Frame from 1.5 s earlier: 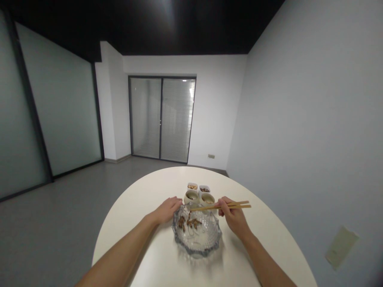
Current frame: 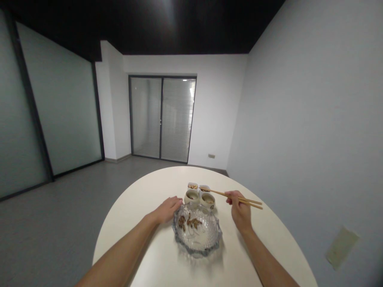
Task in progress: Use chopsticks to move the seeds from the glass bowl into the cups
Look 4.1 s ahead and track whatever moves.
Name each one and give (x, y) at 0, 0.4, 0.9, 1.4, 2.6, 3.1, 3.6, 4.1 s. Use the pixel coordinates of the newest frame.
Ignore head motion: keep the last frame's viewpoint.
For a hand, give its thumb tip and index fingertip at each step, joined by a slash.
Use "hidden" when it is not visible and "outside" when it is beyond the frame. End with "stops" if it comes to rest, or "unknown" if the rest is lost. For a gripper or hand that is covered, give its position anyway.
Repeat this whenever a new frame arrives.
pair of wooden chopsticks: (235, 198) (220, 209) (217, 212) (220, 209) (232, 195) (222, 206) (216, 210) (214, 210)
right hand: (233, 190)/(225, 195) (226, 198)/(217, 209) (220, 200)/(214, 213) (221, 198)/(216, 210) (232, 190)/(225, 193) (225, 197)/(217, 207) (217, 200)/(212, 211) (214, 202)/(208, 211)

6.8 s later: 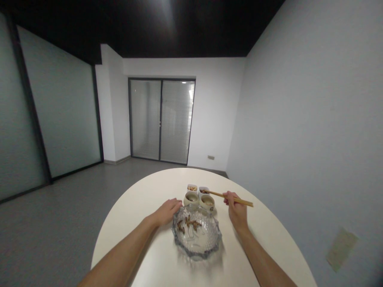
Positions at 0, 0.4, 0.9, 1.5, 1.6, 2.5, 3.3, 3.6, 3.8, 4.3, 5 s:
pair of wooden chopsticks: (230, 199) (231, 196) (227, 205) (216, 212) (215, 213) (223, 208) (215, 217) (216, 211) (214, 213) stops
right hand: (229, 191)/(222, 196) (231, 191)/(225, 194) (225, 197)/(219, 207) (215, 203)/(212, 213) (215, 203)/(211, 213) (221, 206)/(223, 208) (207, 216)/(207, 217) (210, 209)/(209, 209) stops

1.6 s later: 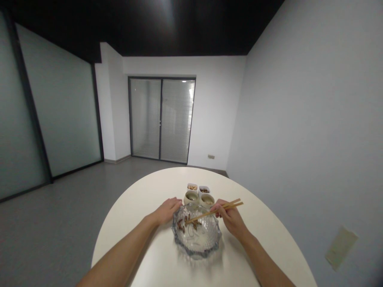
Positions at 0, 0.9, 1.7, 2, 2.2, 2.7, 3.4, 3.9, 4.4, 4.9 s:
pair of wooden chopsticks: (215, 212) (223, 208) (214, 217) (216, 210) (213, 212) stops
right hand: (214, 203)/(211, 213) (220, 205)/(223, 207) (206, 215)/(207, 217) (209, 208)/(209, 209) (208, 210)/(208, 212) (205, 210)/(209, 212) (206, 208)/(210, 211) (205, 210)/(209, 212) stops

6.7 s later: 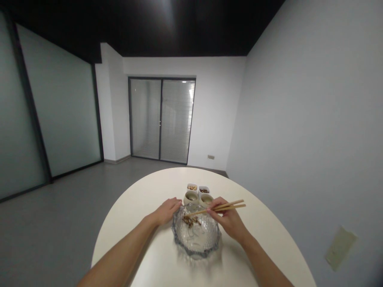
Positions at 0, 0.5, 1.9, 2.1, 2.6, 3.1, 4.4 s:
pair of wooden chopsticks: (217, 209) (234, 197) (218, 207) (215, 208) (214, 208) (212, 210) (228, 196)
right hand: (207, 209)/(210, 210) (225, 192)/(227, 194) (209, 206)/(210, 208) (206, 208)/(208, 209) (204, 209)/(206, 210) (205, 211)/(205, 212) (220, 192)/(219, 193)

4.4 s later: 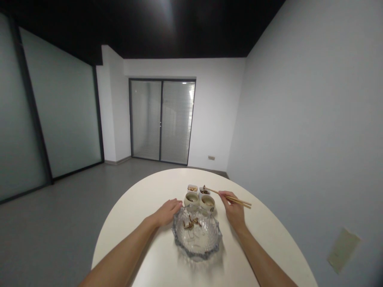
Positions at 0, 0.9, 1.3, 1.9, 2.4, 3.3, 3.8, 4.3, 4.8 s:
pair of wooden chopsticks: (229, 197) (224, 202) (214, 210) (216, 212) (234, 201) (230, 199) (217, 210) (215, 211) (219, 209)
right hand: (220, 194)/(219, 194) (216, 200)/(216, 202) (206, 210)/(206, 211) (207, 211)/(204, 214) (223, 196)/(222, 196) (220, 195)/(218, 196) (211, 208)/(210, 209) stops

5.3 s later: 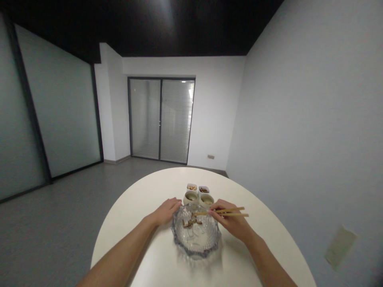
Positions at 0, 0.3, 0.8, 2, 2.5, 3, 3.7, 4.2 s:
pair of wooden chopsticks: (220, 213) (223, 214) (222, 214) (232, 202) (225, 209) (220, 211) (223, 209) (234, 201)
right hand: (210, 210)/(210, 214) (210, 209)/(215, 219) (212, 207)/(219, 219) (223, 193)/(225, 203) (215, 202)/(222, 215) (213, 206)/(219, 216) (213, 203)/(220, 215) (225, 192)/(227, 205)

